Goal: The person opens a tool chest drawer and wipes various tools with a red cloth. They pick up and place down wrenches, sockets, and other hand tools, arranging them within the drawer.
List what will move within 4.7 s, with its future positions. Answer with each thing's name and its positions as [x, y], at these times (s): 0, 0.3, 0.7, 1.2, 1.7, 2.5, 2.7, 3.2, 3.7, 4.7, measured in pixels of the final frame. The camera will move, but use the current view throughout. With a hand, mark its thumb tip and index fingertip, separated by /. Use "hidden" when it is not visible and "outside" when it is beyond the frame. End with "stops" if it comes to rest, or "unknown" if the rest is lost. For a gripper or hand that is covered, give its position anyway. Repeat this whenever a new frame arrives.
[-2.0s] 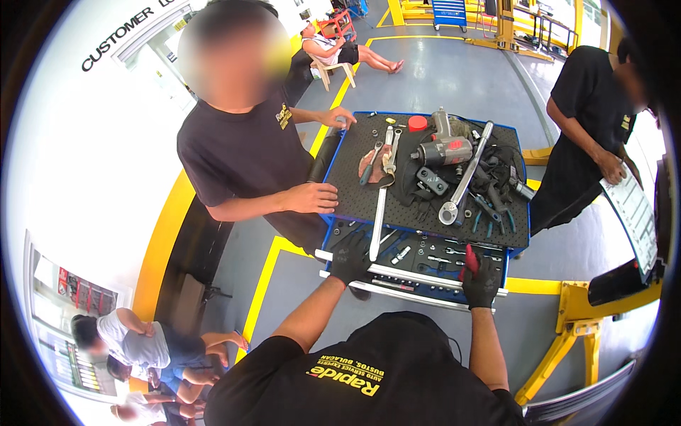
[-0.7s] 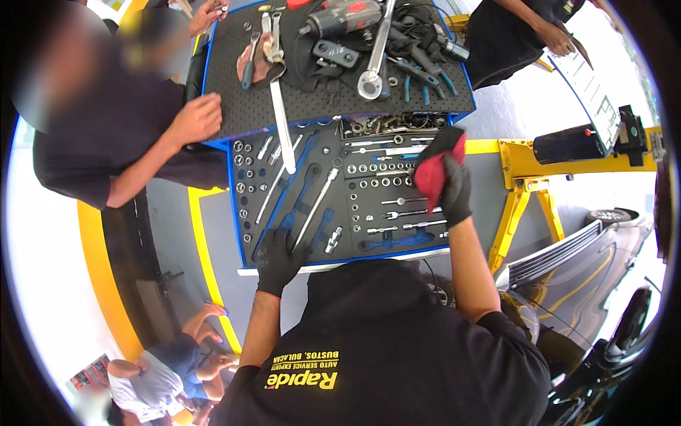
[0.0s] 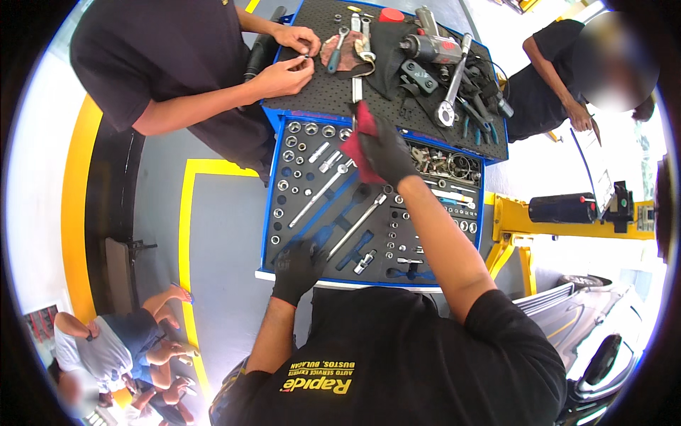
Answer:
red and black cloth: [364, 144] [406, 196] [407, 244] [410, 244] [418, 232] [374, 245] [368, 247] [360, 253] [366, 254] [461, 247]
small chrome socket: [337, 18] [337, 18] [337, 18] [372, 89] [412, 205] hidden hidden hidden [348, 246] [400, 210]
left hand: [324, 253]/[313, 241] [317, 160]/[306, 150] [336, 24]/[333, 16] [323, 20]/[324, 18] [389, 204]/[397, 192] [369, 244]/[366, 228] [363, 248]/[361, 233] [355, 247]/[352, 240] [348, 248]/[349, 238] [388, 211]/[393, 201]
right hand: [362, 136]/[368, 121] [415, 180]/[404, 175] [413, 238]/[414, 228] [420, 240]/[421, 234] [417, 228]/[415, 210] [375, 233]/[366, 227] [371, 236]/[364, 236] [368, 237]/[364, 221] [376, 240]/[374, 223] [472, 239]/[479, 230]

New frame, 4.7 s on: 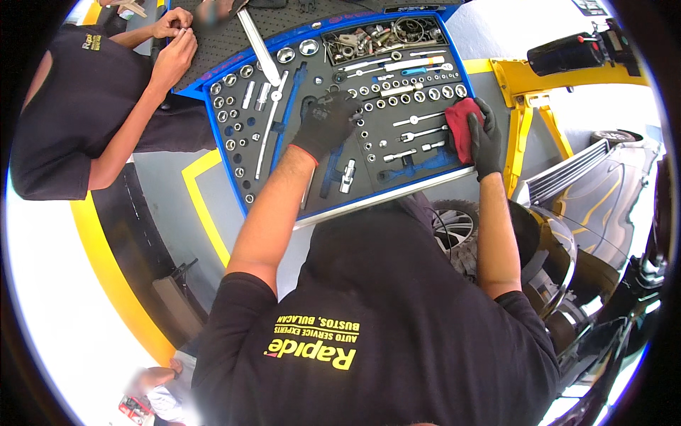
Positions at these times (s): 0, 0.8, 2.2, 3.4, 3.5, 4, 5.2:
red and black cloth: [461, 128] [463, 128] [450, 131] [363, 111] [357, 119] [405, 124] [430, 126]
small chrome socket: [354, 115] [360, 118] [359, 63] stops
small ratchet with teal handle: [211, 3] [211, 3] hidden [357, 82] [346, 92] [391, 137] [404, 141]
left hand: [355, 120]/[356, 107] [358, 119]/[354, 109] [228, 4]/[219, 7] [339, 109]/[340, 96] [325, 105]/[326, 96] [383, 136]/[373, 140] [375, 153]/[367, 145]
right hand: [469, 114]/[475, 102] [469, 120]/[483, 103] [455, 133]/[464, 109] [366, 120]/[369, 93] [362, 133]/[363, 103] [415, 132]/[409, 109] [434, 133]/[436, 119]

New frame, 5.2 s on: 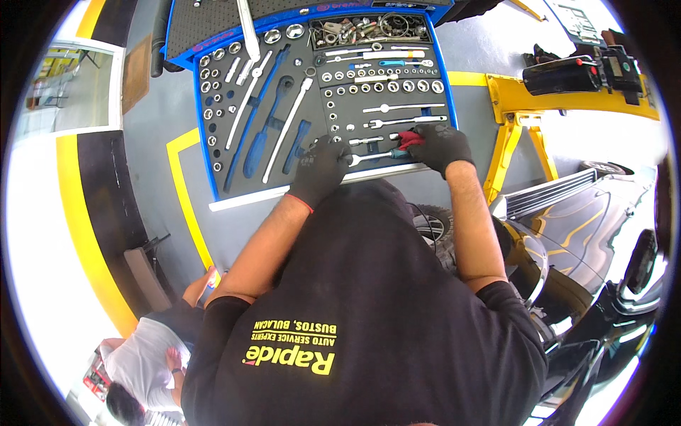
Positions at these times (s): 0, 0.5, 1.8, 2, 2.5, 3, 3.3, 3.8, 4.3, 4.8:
red and black cloth: [409, 141] [405, 143] [419, 123] [413, 131] [415, 126] [423, 119] [426, 116] [426, 109] [455, 106] [437, 95]
blue drawer with socket set: [319, 101] [319, 101] [326, 116] [327, 128] [336, 122] [319, 124] stops
small ratchet with teal handle: [378, 155] [373, 155] [371, 141] stops
grey and red impact wrench: outside outside outside outside outside [169, 28] [177, 22] [160, 25] stops
left hand: [350, 161]/[344, 152] [346, 161]/[336, 152] [336, 12]/outside outside outside [166, 48]/[154, 15] [175, 44]/[166, 14] outside outside [338, 169]/[335, 145]
right hand: [411, 149]/[416, 134] [404, 152]/[410, 137] [413, 134]/[428, 110] [406, 144]/[421, 117] [408, 142]/[423, 111] [414, 129]/[433, 106] [419, 126]/[438, 105] [418, 118]/[438, 97] [470, 108]/[462, 81] [456, 79]/[429, 60]

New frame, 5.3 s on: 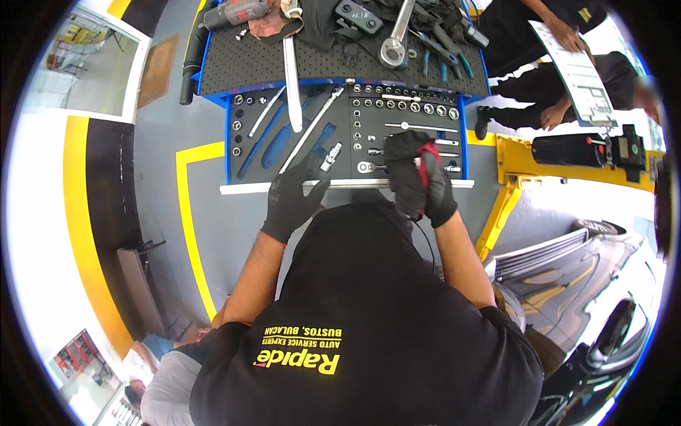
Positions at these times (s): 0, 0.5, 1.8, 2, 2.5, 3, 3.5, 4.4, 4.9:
red and black cloth: [411, 170] [349, 193] [426, 180] [426, 181] [427, 182] [420, 180] [415, 177] [411, 168] [453, 154]
blue drawer with socket set: [347, 134] [342, 147] stops
large chrome socket: hidden hidden [222, 137] [225, 130] [226, 129] [233, 121] stops
chrome combination wrench: outside outside outside outside outside outside outside [263, 2] [242, 16]
left hand: [327, 183]/[317, 162] [342, 206]/[337, 180] [244, 134]/[237, 123] [247, 132]/[240, 121] [243, 127]/[236, 125] [253, 131]/[242, 130] [278, 50]/[265, 38] [232, 25]/[231, 31] [199, 57]/[211, 49]
right hand: [426, 154]/[410, 142] [335, 190]/[336, 177] [430, 174]/[442, 166] [433, 174]/[442, 168] [431, 177]/[439, 171] [427, 176]/[435, 168] [417, 177]/[424, 165] [413, 169]/[418, 157] [477, 155]/[460, 139]

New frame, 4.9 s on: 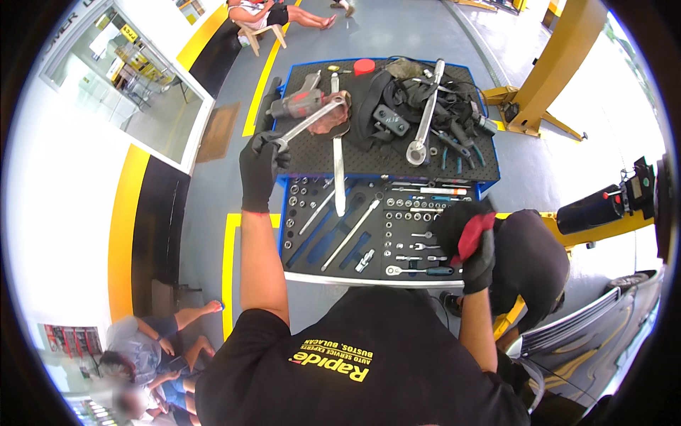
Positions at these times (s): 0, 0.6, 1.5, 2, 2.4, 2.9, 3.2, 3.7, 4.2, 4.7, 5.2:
red and black cloth: [464, 231] [364, 240] [366, 255] [393, 171] [374, 224] [437, 273] [447, 274] [438, 287] [413, 238] [425, 248] [402, 249]
blue drawer with socket set: [378, 229] [378, 229] [378, 229] [378, 229] [378, 229] [382, 212] [386, 192] [380, 166] stops
blue drawer with wrench set: hidden hidden hidden hidden hidden hidden [380, 226] [382, 199] [380, 225] [377, 225] [379, 214]
chrome combination wrench: [309, 121] [327, 234] [389, 264] [400, 216] [373, 174] [446, 226] [471, 218] [451, 241] [426, 214] stops
left hand: [275, 144]/[283, 139] [293, 234]/[306, 223] [363, 208]/[375, 185] [398, 251]/[405, 253] [354, 258]/[359, 251] [339, 239]/[329, 241] [340, 200]/[330, 198] [349, 214]/[342, 215] [349, 262]/[342, 265] [350, 265]/[344, 267] [351, 242]/[344, 244]
right hand: [483, 230]/[470, 219] [367, 245]/[361, 218] [370, 235]/[368, 237] [422, 150]/[406, 150] [382, 215]/[383, 206] [456, 256]/[447, 245] [468, 257]/[458, 241] [447, 276]/[446, 270] [405, 248]/[413, 233] [423, 239]/[423, 232] [406, 251]/[408, 239]

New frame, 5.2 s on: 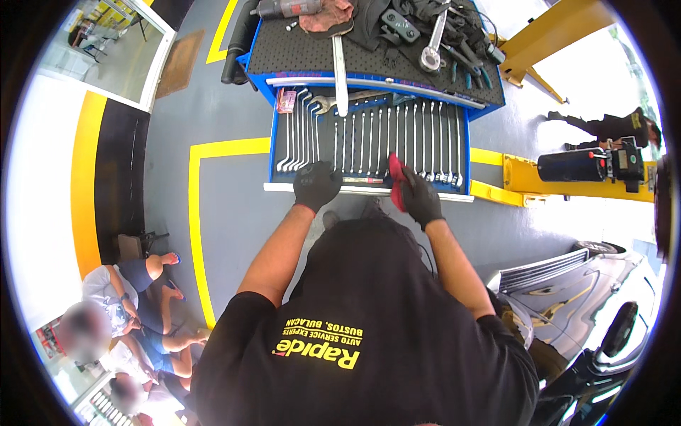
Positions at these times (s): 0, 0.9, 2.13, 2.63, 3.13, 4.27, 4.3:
red and black cloth: [397, 181] [428, 197] [316, 163] [375, 102] [304, 190] [349, 157] [349, 160]
blue drawer with socket set: [375, 85] [375, 89] [372, 149] stops
blue drawer with wrench set: [369, 138] [374, 105] hidden hidden hidden hidden hidden
left hand: [338, 171]/[329, 173] [293, 83]/[294, 83] [291, 161]/[315, 144] [372, 187]/[352, 130] [298, 163]/[290, 150] [323, 130]/[335, 116] [319, 127]/[334, 115]
right hand: [402, 184]/[404, 170] [432, 197]/[433, 185] [363, 174]/[352, 150] [337, 146]/[327, 115] [388, 141]/[363, 140] [373, 154]/[370, 122] [384, 145]/[383, 114]

